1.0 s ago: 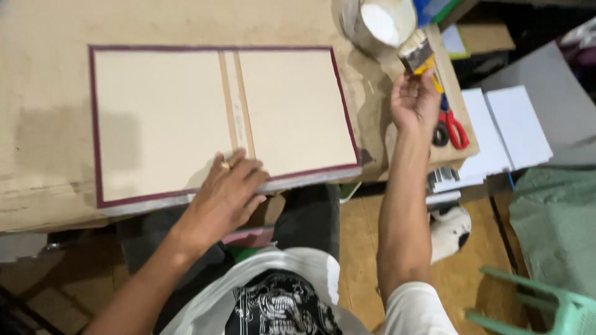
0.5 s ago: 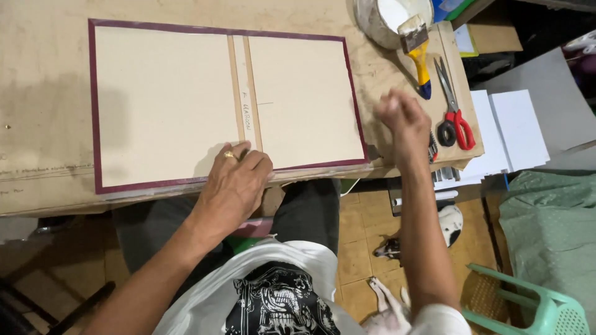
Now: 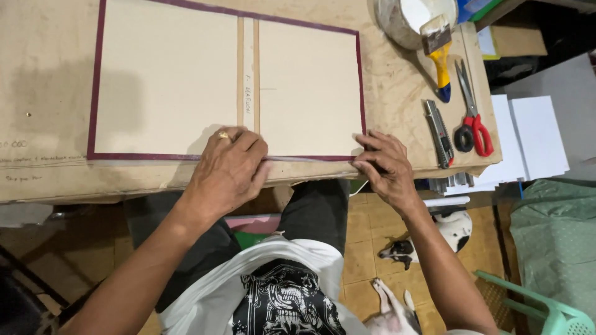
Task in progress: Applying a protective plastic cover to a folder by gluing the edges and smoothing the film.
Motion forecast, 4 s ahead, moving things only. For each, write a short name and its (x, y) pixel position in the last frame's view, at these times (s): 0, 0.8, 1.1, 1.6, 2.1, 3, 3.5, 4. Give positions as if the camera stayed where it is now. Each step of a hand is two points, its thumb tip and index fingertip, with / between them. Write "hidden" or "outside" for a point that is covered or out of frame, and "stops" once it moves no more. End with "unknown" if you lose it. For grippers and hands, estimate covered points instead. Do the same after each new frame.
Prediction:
left hand: (269, 165)/(264, 154) (286, 158)/(282, 158) (293, 145)/(298, 120) (317, 152)/(306, 111) (335, 154)/(311, 102) (330, 154)/(313, 105) (281, 167)/(268, 104) (272, 132)/(265, 99)
right hand: (352, 164)/(353, 162) (353, 157)/(356, 163) (353, 157)/(357, 161) (355, 152)/(362, 154) (342, 159)/(343, 122) (330, 159)/(336, 117) (331, 147)/(341, 109) (295, 134)/(291, 104)

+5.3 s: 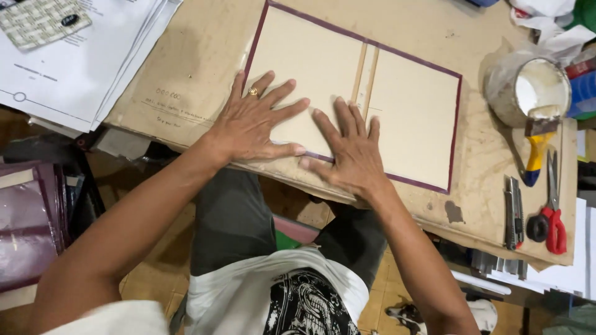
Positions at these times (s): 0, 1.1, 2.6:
left hand: (303, 152)/(308, 104) (253, 131)/(262, 91) (344, 159)/(345, 115)
right hand: (299, 162)/(315, 111) (264, 143)/(283, 99) (351, 116)/(362, 92)

